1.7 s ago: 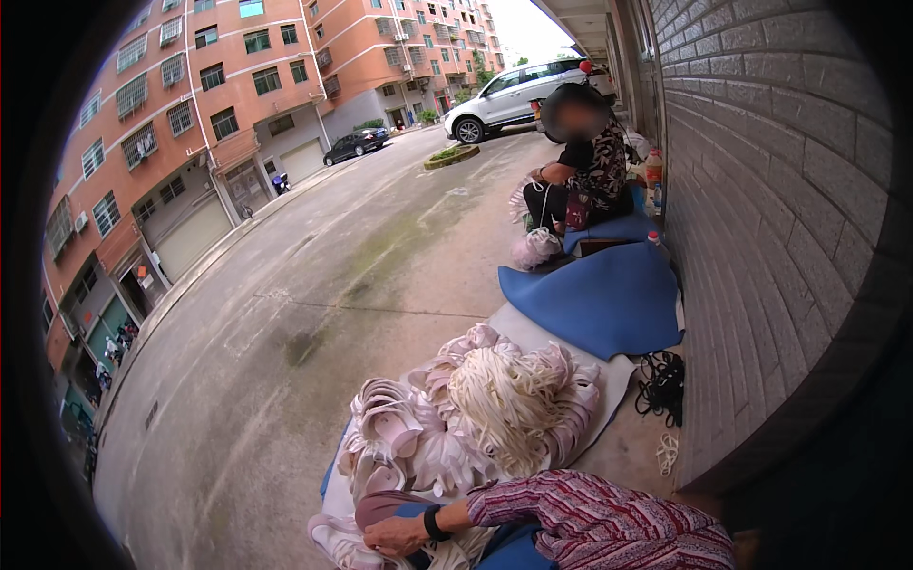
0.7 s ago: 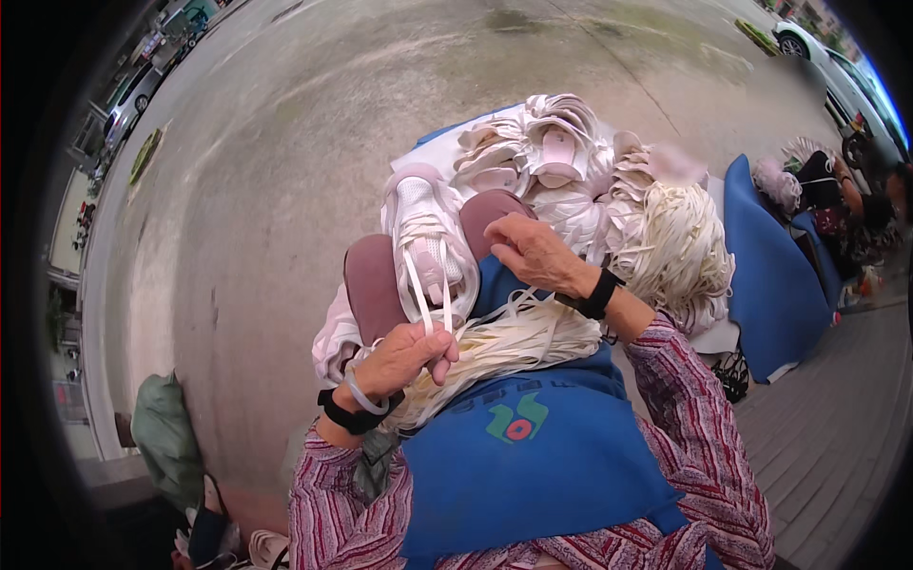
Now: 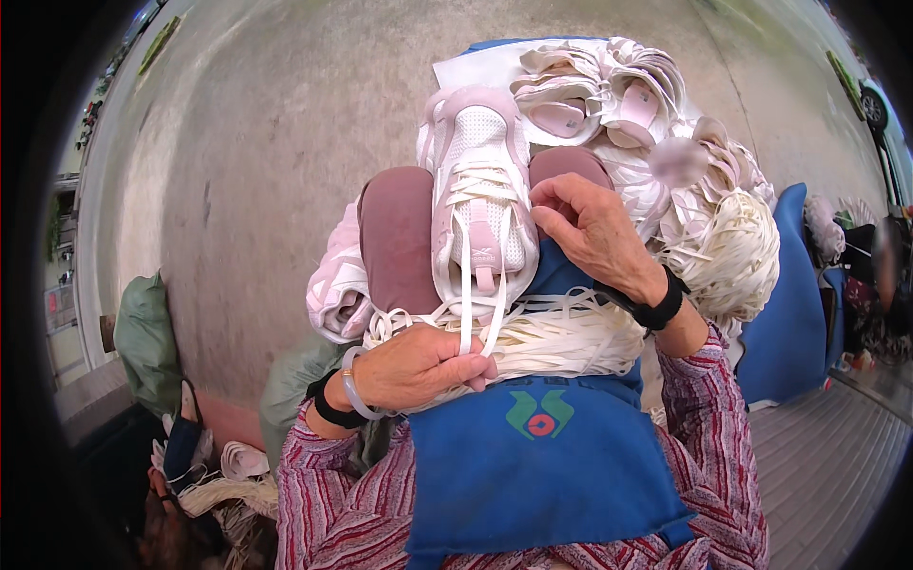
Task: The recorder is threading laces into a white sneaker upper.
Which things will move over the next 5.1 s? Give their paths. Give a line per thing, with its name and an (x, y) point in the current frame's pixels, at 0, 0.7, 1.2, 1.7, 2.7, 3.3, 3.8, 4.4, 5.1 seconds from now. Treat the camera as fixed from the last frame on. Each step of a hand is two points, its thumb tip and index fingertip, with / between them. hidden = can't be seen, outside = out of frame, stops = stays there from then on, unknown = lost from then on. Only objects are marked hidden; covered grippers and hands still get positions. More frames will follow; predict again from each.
white and pink sneaker upper: (482, 197) (482, 197) (482, 197) (482, 197) (482, 197) (482, 197) (482, 195) (499, 188) (488, 176)
flat white shoelace: (482, 264) (463, 266) (466, 270) (496, 278) (447, 229) (458, 219) (462, 212) (481, 202) (474, 202)
left hand: (484, 359)/(483, 376) (434, 357)/(447, 377) (438, 373)/(453, 388) (476, 419)/(487, 427) (128, 295)/(146, 322) (180, 273)/(183, 241) (471, 301)/(484, 288) (479, 258)/(488, 273) (474, 256)/(476, 271)
right hand: (543, 213)/(542, 203) (557, 207)/(552, 197) (536, 207)/(531, 196) (527, 208)/(526, 192) (836, 164)/(802, 137) (588, 206)/(582, 200) (543, 221)/(552, 225) (551, 207)/(544, 203) (487, 227)/(499, 220)

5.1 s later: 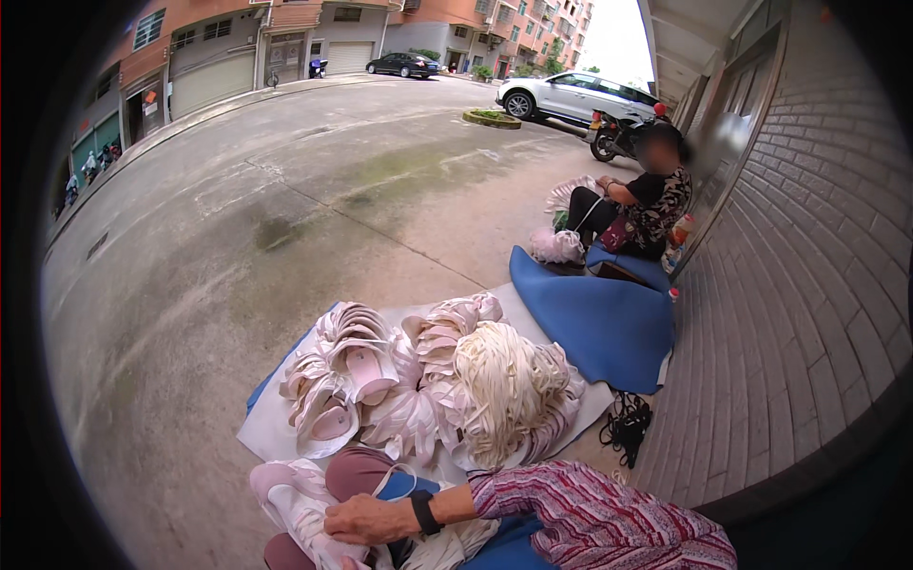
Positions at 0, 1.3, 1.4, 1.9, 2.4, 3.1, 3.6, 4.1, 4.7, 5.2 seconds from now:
flat white shoelace: (320, 533) (323, 546) (323, 545) (320, 543) (318, 549) (330, 559) outside (316, 556) (313, 562) (314, 565)
left hand: (347, 559)/(356, 565) (350, 554)/(365, 557) (350, 554)/(365, 557) (352, 554)/(365, 556) (354, 551)/(368, 552) (367, 546)/(373, 542) (372, 565)/(383, 559) outside outside outside
right hand: (338, 540)/(340, 531) (337, 525)/(339, 521) (335, 523)/(339, 520) (335, 528)/(337, 526) (332, 538)/(321, 535) (336, 539)/(338, 535) (316, 549)/(313, 540) outside (340, 495)/(334, 492) (345, 531)/(334, 523)

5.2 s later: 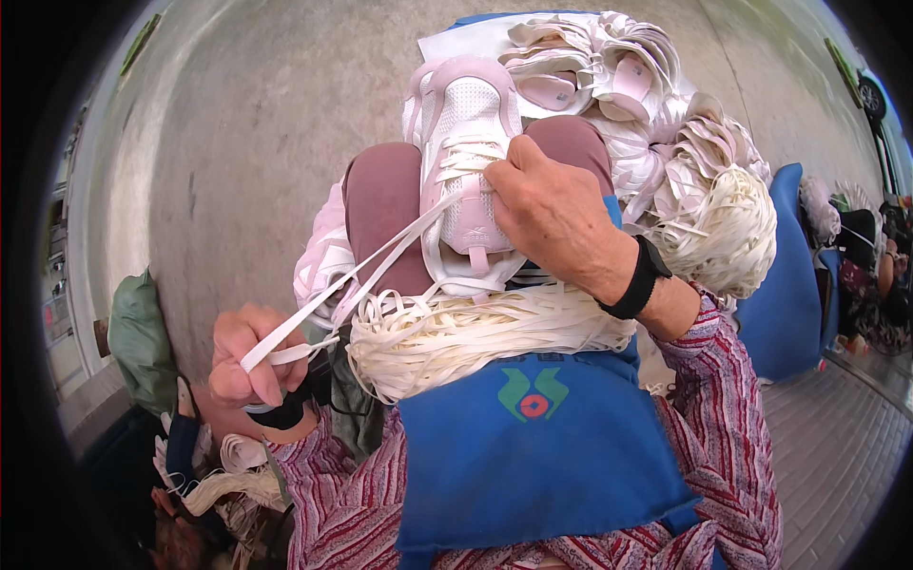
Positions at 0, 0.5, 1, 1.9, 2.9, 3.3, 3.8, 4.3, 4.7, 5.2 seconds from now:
flat white shoelace: (428, 217) (432, 198) (424, 200) (412, 209) (378, 308) (360, 303) (372, 302) (430, 199) (435, 182) (397, 181)
left hand: (235, 384)/(272, 397) (226, 257)/(243, 292) (175, 292)/(199, 326) (124, 355)/(129, 347) (212, 542)/(212, 545) (161, 490)/(176, 487) (232, 554)/(233, 561) (173, 315)/(165, 296) (198, 244)/(206, 208) (288, 135)/(316, 161)
right hand: (500, 202)/(499, 181) (520, 197)/(517, 193) (493, 194)/(502, 183) (554, 155)/(553, 149) (452, 216)/(440, 196) (437, 233)/(440, 224) (423, 256)/(424, 240) (466, 79)/(470, 108) outside outside

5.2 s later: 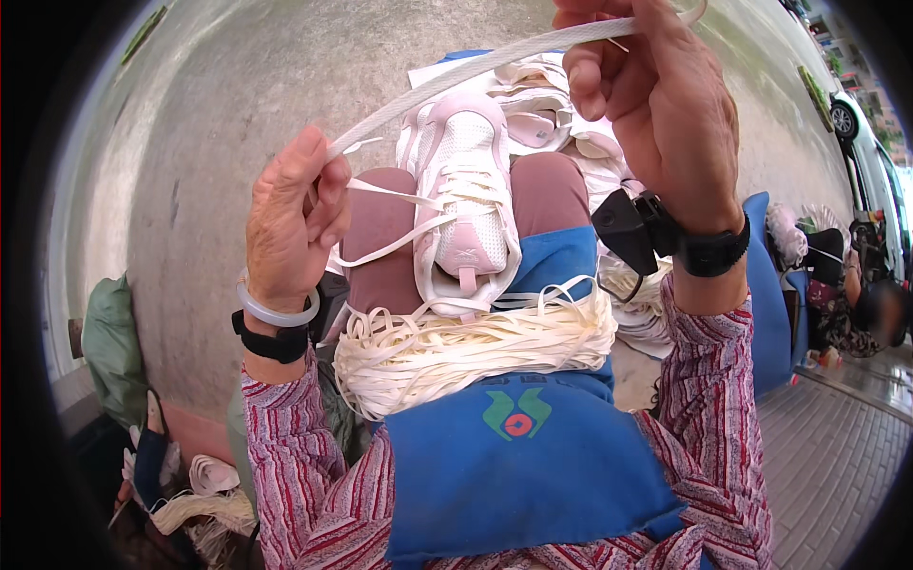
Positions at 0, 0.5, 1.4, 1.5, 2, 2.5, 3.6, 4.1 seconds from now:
flat white shoelace: (421, 192) (436, 192) (435, 207) (435, 206) (451, 193) stops
left hand: (312, 139)/(334, 168) (369, 186)/(378, 159) (446, 268)/(453, 264) (443, 263)/(441, 265) (429, 217)/(424, 212) (430, 217)/(426, 212) (445, 215)/(441, 209) (443, 216)/(440, 204)
right hand: outside/(565, 5) (500, 173)/(478, 182) (466, 267)/(459, 261) (479, 263)/(474, 257) (486, 218)/(489, 211) (481, 211)/(491, 209) (478, 215)/(482, 207) (476, 220)/(480, 209)

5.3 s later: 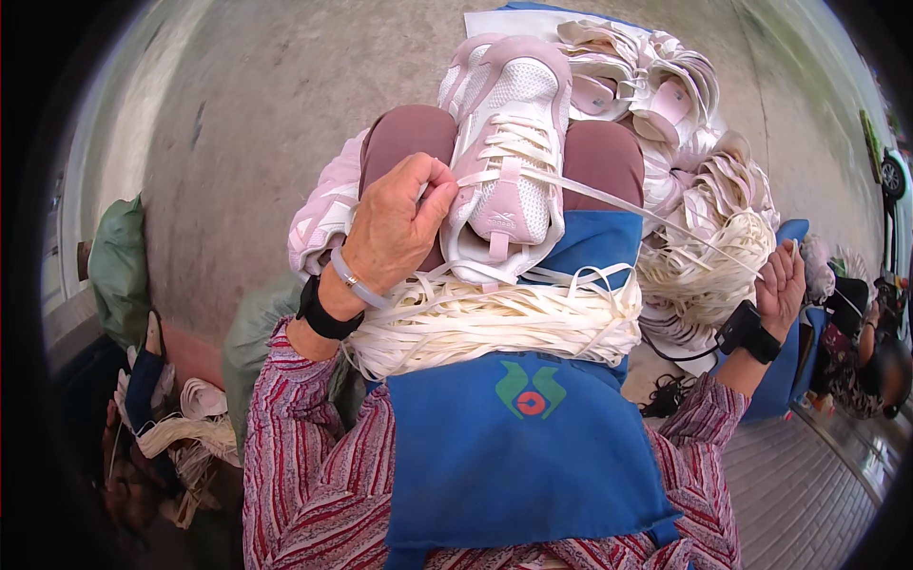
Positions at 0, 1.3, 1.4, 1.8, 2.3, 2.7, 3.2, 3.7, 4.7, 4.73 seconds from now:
flat white shoelace: (535, 174) (508, 160) (506, 160) (508, 138) (518, 158) (505, 163) (516, 159) (513, 155) (508, 161) (508, 160)
left hand: (447, 186)/(441, 184) (515, 185)/(499, 171) (511, 182)/(494, 168) (507, 162)/(492, 157) (504, 179)/(488, 173) (490, 176)/(484, 159) (495, 178)/(494, 162) (502, 151)/(490, 169) (474, 154)/(469, 173) (475, 154)/(469, 173)
right hand: (790, 244)/(784, 240) (532, 175)/(536, 166) (526, 169)/(530, 161) (507, 158)/(514, 154) (516, 168)/(528, 176) (536, 202)/(541, 190) (553, 162)/(558, 150) (541, 170)/(548, 154) (539, 187)/(543, 173) (539, 188)/(542, 174)

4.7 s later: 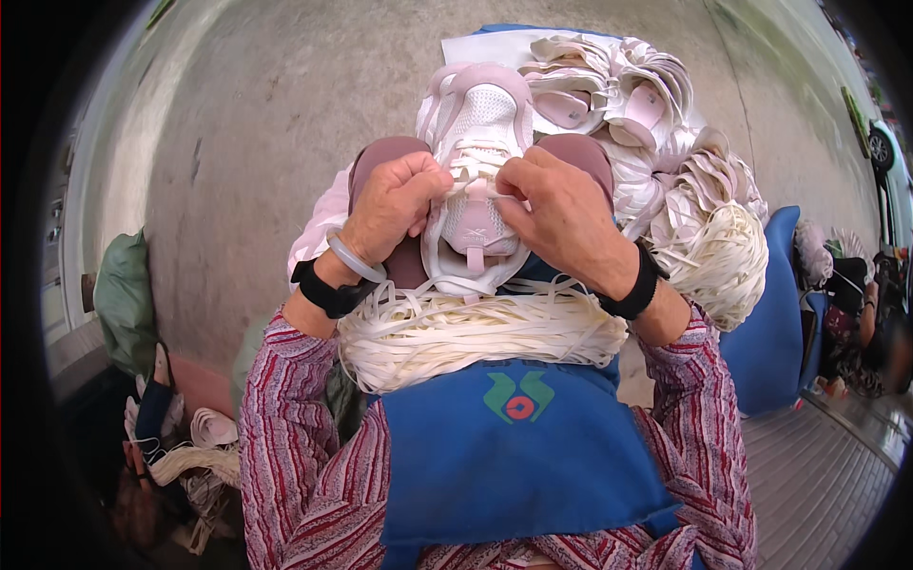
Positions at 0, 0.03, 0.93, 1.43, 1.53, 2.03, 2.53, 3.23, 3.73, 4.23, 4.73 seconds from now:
flat white shoelace: (478, 180) (478, 179) (497, 183) (496, 186) (494, 185) (487, 185) (484, 185) (492, 187) (486, 184) stops
left hand: (446, 176)/(444, 194) (447, 175)/(444, 194) (452, 200)/(432, 190) (426, 200)/(408, 216) (411, 177)/(400, 193) (409, 206)/(393, 230) (329, 172)/(324, 172) (416, 208)/(424, 206) (413, 193)/(420, 194) (422, 193)/(429, 198) (432, 195)/(434, 187)
right hand: (509, 201)/(512, 187) (510, 202)/(512, 188) (615, 207)/(615, 194) (593, 206)/(591, 186) (586, 205)/(586, 186) (563, 209)/(557, 193) (571, 201)/(575, 186) (581, 234)/(587, 223) (580, 222)/(584, 214) (547, 207)/(549, 203) (530, 206)/(535, 196)

